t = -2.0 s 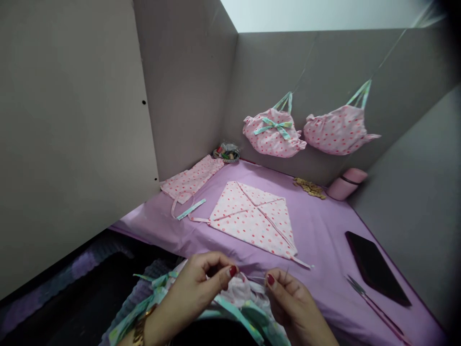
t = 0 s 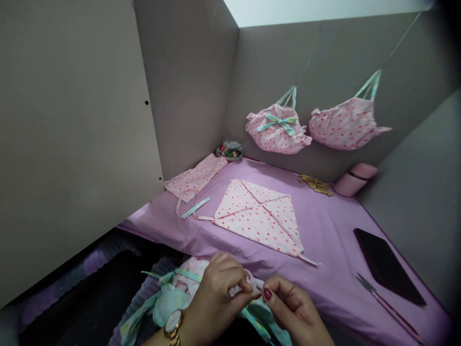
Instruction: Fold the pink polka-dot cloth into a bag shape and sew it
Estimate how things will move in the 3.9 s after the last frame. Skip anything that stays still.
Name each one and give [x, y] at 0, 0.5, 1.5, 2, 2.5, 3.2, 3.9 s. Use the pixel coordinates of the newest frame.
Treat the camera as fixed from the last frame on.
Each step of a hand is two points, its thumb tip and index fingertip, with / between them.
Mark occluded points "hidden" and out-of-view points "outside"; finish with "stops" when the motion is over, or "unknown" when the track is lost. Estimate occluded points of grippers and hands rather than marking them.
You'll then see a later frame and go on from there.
sewing needle with white thread: [277, 288] [279, 285] outside outside [377, 251] [295, 250] [292, 245]
left hand: [259, 291]/[249, 299] [246, 281]/[237, 283] [126, 244]/[121, 238] [143, 245]/[141, 242] [242, 253]/[239, 242] [275, 245]/[280, 244] [278, 244]/[278, 244]
right hand: [264, 288]/[266, 306] [269, 286]/[272, 301] [433, 254]/[434, 262] outside [362, 256]/[352, 249] [293, 248]/[290, 247] [301, 251]/[292, 244]

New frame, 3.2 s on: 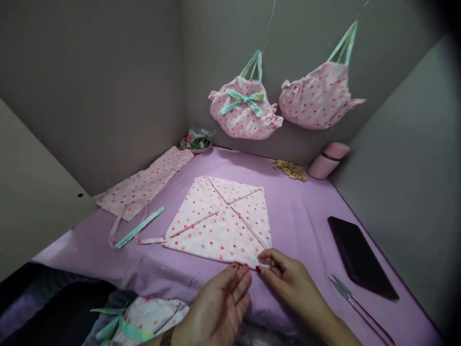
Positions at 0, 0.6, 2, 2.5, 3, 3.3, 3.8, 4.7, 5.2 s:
sewing needle with white thread: [262, 266] [260, 259] hidden hidden [266, 259] [266, 260] [265, 261] [265, 257] [264, 256]
left hand: [236, 269]/[243, 264] [241, 263]/[243, 261] [263, 251]/[258, 261] [262, 250]/[261, 261] [262, 247]/[261, 263] [262, 248]/[263, 265] [262, 250]/[264, 263] [262, 247]/[265, 261] [264, 251]/[264, 263]
right hand: [261, 266]/[258, 262] [270, 266]/[259, 259] unknown

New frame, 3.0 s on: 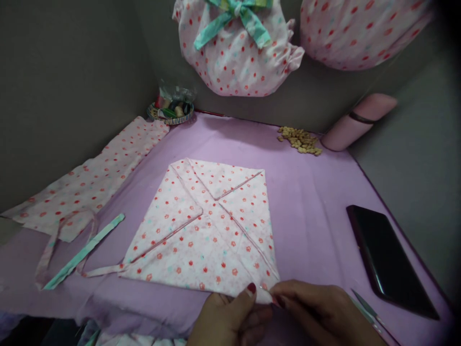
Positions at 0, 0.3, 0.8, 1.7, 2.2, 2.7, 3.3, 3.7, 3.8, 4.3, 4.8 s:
sewing needle with white thread: [267, 290] [267, 291] [266, 290] [265, 291] [264, 292] [261, 287] [247, 282] [246, 286] [256, 289] [258, 279] [260, 273]
left hand: [262, 281]/[260, 297] [262, 282]/[263, 298] [262, 283]/[263, 293] [262, 285]/[265, 293] [265, 288]/[264, 295] [265, 287]/[266, 297] [266, 287]/[266, 296] [267, 297]/[262, 296] [267, 298]/[262, 290] [257, 289]/[256, 294] [259, 290]/[258, 289]
right hand: [278, 297]/[270, 315] [275, 294]/[271, 313] [271, 288]/[269, 307] [273, 294]/[257, 297] [270, 295]/[252, 296] [262, 287]/[266, 297] [264, 286]/[257, 293] [248, 292]/[250, 316] [264, 284]/[263, 299] unknown

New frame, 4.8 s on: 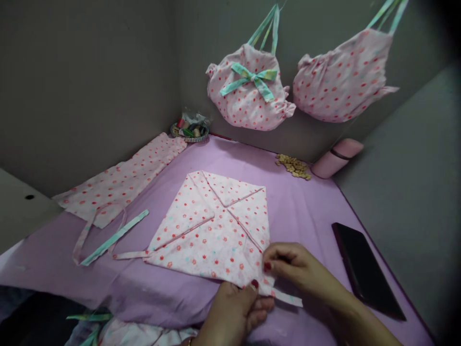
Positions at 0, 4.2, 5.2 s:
sewing needle with white thread: [264, 263] hidden [262, 280]
left hand: [263, 279]/[261, 280] [261, 267]/[256, 277] [262, 271]/[256, 274]

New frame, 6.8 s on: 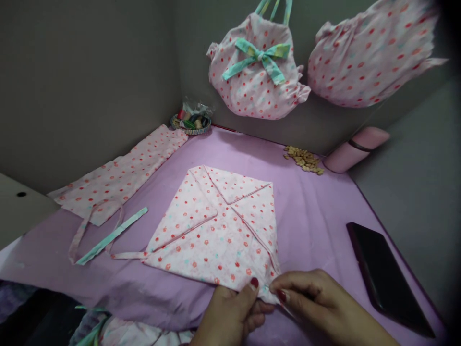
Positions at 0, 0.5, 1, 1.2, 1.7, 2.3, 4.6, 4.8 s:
folded pink polka-dot cloth: [221, 224] [222, 223] [221, 223] [221, 223] [221, 223] [220, 223] [192, 287] [191, 285]
sewing needle with white thread: [270, 287] [269, 288] [267, 287] [267, 287] [267, 287] [262, 281] outside outside
left hand: [265, 276]/[263, 278] [263, 278]/[266, 282] [266, 280]/[266, 286] [264, 280]/[266, 285] [263, 280]/[266, 284] [265, 275]/[266, 278] [97, 311]/[103, 296] outside/[159, 343]
right hand: [277, 292]/[272, 310] [275, 292]/[263, 293] [271, 290]/[264, 297] [270, 290]/[265, 299] [270, 288]/[267, 300] [264, 281]/[268, 298] outside outside

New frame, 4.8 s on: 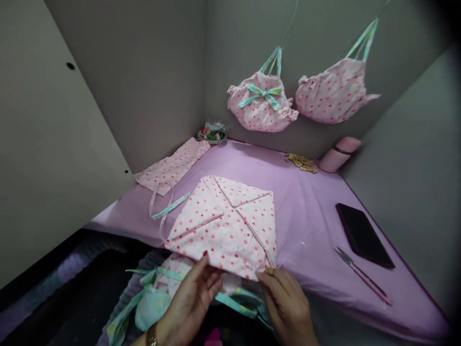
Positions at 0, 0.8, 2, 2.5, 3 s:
sewing needle with white thread: [258, 273] [261, 274] [238, 296] [274, 277] [305, 261]
left hand: [211, 256]/[212, 254] [251, 272]/[252, 273] [253, 276]/[246, 286] [252, 271]/[249, 268] [251, 275]/[247, 268]
right hand: [269, 286]/[258, 277] [265, 276]/[262, 281] [248, 302]/[232, 300] unknown

